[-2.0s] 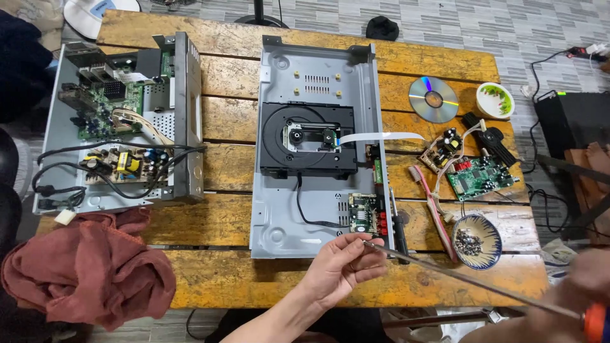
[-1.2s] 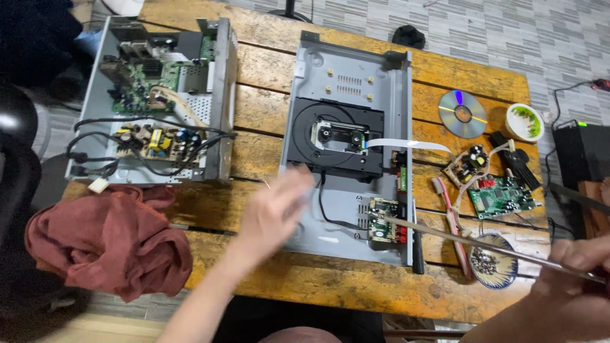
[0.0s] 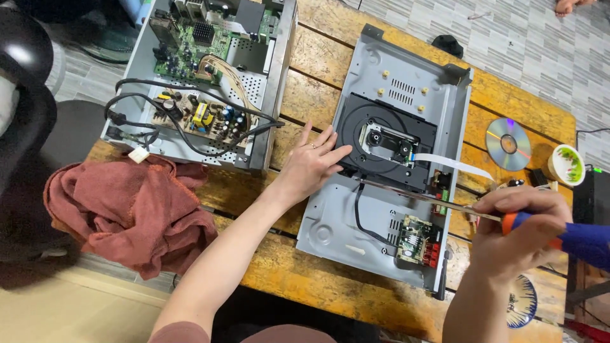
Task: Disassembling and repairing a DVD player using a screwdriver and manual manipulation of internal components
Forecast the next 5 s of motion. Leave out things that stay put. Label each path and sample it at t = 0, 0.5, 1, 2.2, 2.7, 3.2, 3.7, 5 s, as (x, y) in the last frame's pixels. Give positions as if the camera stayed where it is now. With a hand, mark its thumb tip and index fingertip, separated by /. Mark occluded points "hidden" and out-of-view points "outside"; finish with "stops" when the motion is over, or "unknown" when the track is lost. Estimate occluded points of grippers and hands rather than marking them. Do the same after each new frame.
long screwdriver with blue and orange handle: (500, 220) (480, 205) (477, 194) (448, 179) (445, 177) (438, 172) (434, 166) (442, 126)
small silver screw: (361, 180) (355, 176) (344, 176) (331, 177) (329, 177) (326, 178) (322, 178) (371, 181)
right hand: (558, 225)/(506, 207) (517, 201)/(479, 194) (517, 184)/(482, 181) (468, 166)/(446, 165) (468, 162)/(445, 162) (456, 155)/(434, 158) (416, 166)/(403, 163) (506, 109)/(556, 33)

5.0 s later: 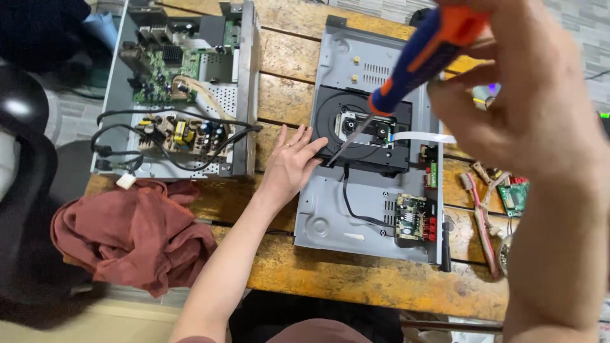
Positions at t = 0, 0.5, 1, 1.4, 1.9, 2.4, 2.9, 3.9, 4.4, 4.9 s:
long screwdriver with blue and orange handle: (383, 101) (373, 114) (395, 116) (394, 113) (401, 113) (390, 116) (392, 116) (372, 117) (389, 124) (573, 166)
small silver screw: (329, 166) (357, 156) (379, 159) (376, 158) (383, 155) (382, 156) (363, 158) (371, 153) (378, 154) hidden
left hand: (320, 161)/(326, 140) (318, 162)/(326, 140) (316, 161)/(324, 139) (316, 160)/(323, 140) (308, 162)/(324, 138) (306, 162)/(325, 136) (306, 162)/(324, 137) (305, 162)/(324, 139) (305, 163)/(323, 140) (320, 169)/(329, 142)
right hand: (438, 73)/outside (403, 94)/(400, 23) (460, 107)/(430, 70) (442, 91)/(460, 41) (445, 102)/(456, 58) (431, 99)/(411, 54) (429, 114)/(422, 73) (395, 103)/(411, 26) (426, 120)/(417, 58) outside

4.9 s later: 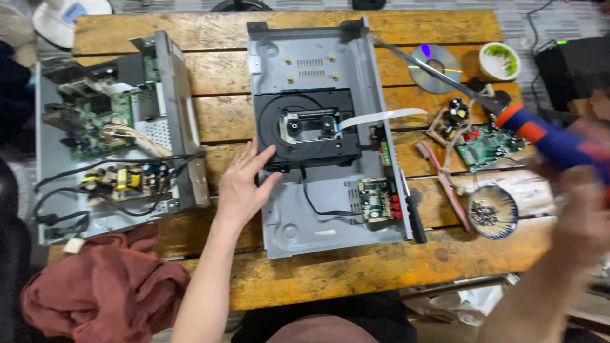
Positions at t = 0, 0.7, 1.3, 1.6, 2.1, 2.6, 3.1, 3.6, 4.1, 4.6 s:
long screwdriver with blue and orange handle: (507, 114) (425, 167) (429, 158) stops
small black screwdriver: (415, 214) (415, 214) (433, 218) (377, 192) (246, 161) (233, 161) (258, 156) hidden hidden hidden
left hand: (276, 177)/(277, 149) (276, 175)/(272, 147) (278, 176)/(269, 146) (276, 175)/(269, 146) (275, 174)/(272, 146) (276, 174)/(272, 145) (279, 175)/(277, 147) (278, 175)/(272, 147) (281, 177)/(273, 146) (289, 159)/(281, 162)
right hand: (573, 147)/(566, 147) (425, 210)/(425, 197) (444, 239)/(456, 230) (453, 186)/(462, 168) (304, 150)/(300, 140) (287, 148)/(284, 140) (293, 147)/(283, 143) (289, 141)/(287, 144) (286, 149)/(288, 153) (282, 134)/(305, 147)

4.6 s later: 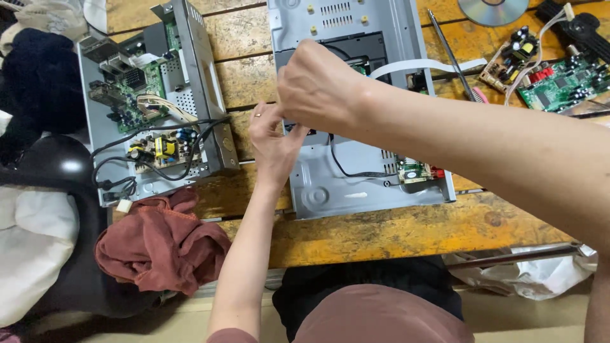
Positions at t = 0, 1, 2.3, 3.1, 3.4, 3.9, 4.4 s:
left hand: (308, 117)/(300, 121) (296, 115)/(295, 138) (299, 117)/(299, 118) (309, 125)/(291, 113) (301, 126)/(296, 125) (306, 123)/(297, 124) (306, 119)/(307, 118)
right hand: (300, 90)/(324, 101) (289, 125)/(281, 113) (293, 124)/(280, 93) (297, 122)/(293, 102) (294, 127)/(298, 113) (295, 126)/(287, 110) (294, 131)/(278, 100)

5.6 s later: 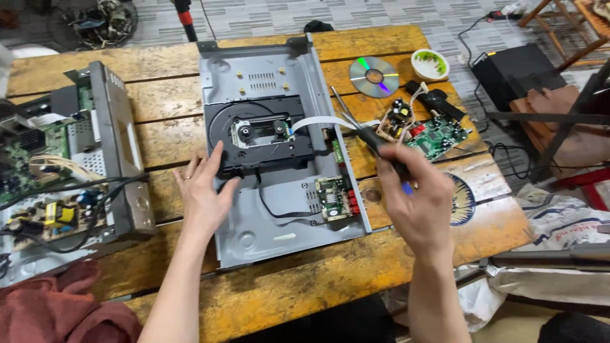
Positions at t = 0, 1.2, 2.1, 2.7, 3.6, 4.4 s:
small black screwdriver: (372, 139) (390, 195) stops
left hand: (239, 183)/(220, 143) (221, 197)/(211, 144) (221, 200)/(203, 145) (226, 198)/(202, 140) (224, 199)/(202, 146) (222, 201)/(198, 149)
right hand: (376, 167)/(374, 158) (472, 206)/(470, 204) (450, 193)/(447, 193) (463, 193)/(459, 191) (461, 201)/(453, 200) (443, 200)/(443, 203)

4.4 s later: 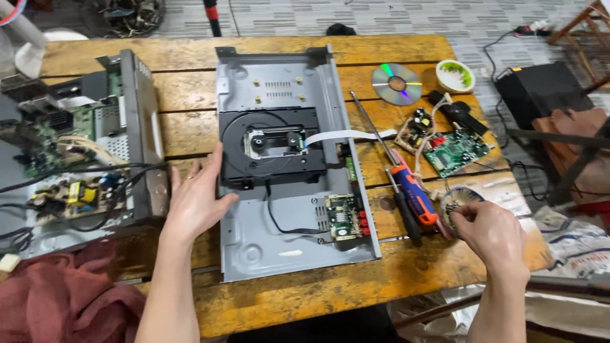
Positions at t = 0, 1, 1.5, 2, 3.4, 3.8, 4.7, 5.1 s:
long screwdriver with blue and orange handle: (399, 170) (399, 170) (399, 170) (399, 170) (405, 160) (446, 90) (439, 127) (435, 147)
small silver screw: hidden (414, 208) (297, 206) (292, 206) (254, 168) (240, 159) (260, 176) (265, 179)
left hand: (235, 197)/(216, 144) (305, 210)/(313, 200) (295, 212)/(302, 203) (291, 208)/(298, 207) (250, 171)/(256, 165) (234, 160)/(239, 152) (257, 180)/(261, 174) (259, 182)/(264, 175)
right hand: (457, 216)/(456, 220) (421, 208)/(414, 205) (297, 208)/(298, 211) (295, 207)/(293, 209) (426, 216)/(444, 203) (540, 71)/(540, 60) unknown

